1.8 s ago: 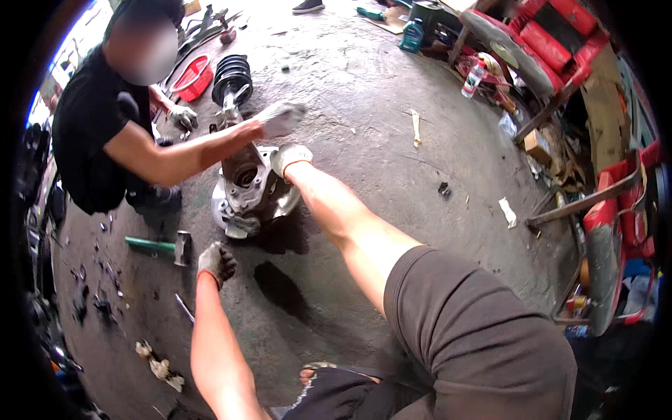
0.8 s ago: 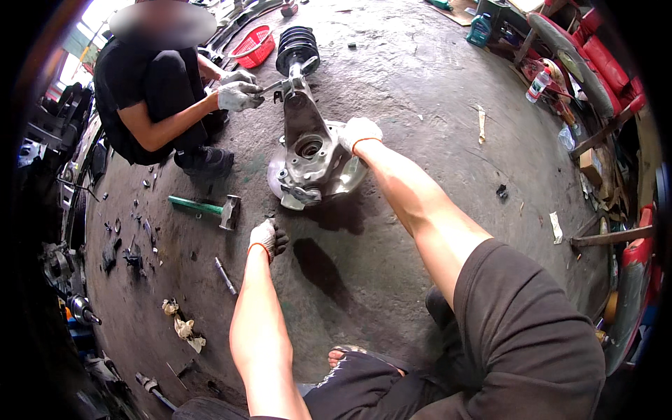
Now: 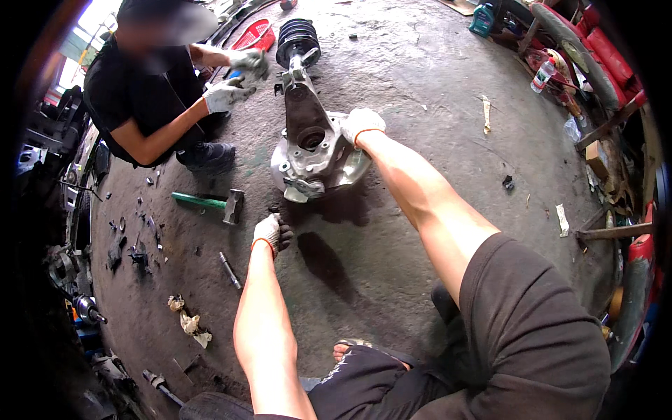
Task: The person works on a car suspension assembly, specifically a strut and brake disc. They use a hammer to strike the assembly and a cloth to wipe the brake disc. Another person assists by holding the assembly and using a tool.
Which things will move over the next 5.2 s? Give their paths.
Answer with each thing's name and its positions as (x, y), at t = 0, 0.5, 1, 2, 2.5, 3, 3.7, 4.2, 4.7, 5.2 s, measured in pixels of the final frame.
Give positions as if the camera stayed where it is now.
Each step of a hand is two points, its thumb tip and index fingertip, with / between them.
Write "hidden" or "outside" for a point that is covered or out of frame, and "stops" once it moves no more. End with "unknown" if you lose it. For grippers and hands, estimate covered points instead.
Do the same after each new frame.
left hand: (275, 212)/(279, 221) (275, 213)/(281, 221) (279, 212)/(283, 219) (281, 212)/(287, 218) (283, 212)/(289, 219) (283, 214)/(287, 221) (282, 215)/(289, 222) (285, 217)/(291, 224) (294, 224)/(292, 224) (285, 216)/(292, 224)

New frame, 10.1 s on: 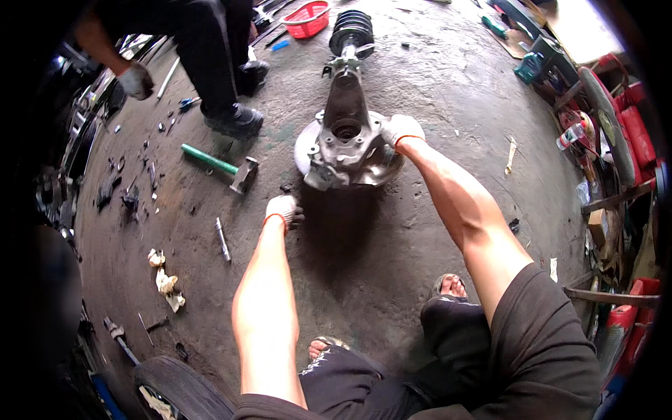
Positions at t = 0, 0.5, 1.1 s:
strut assembly with coil spring, knuckle and brake disc: (346, 118) (335, 116) (332, 106)
left hand: (293, 200)/(299, 202) (299, 63)/(292, 63) (328, 67)/(315, 64)
right hand: (384, 119)/(392, 128) (367, 129)/(372, 137) (363, 140)/(362, 147)

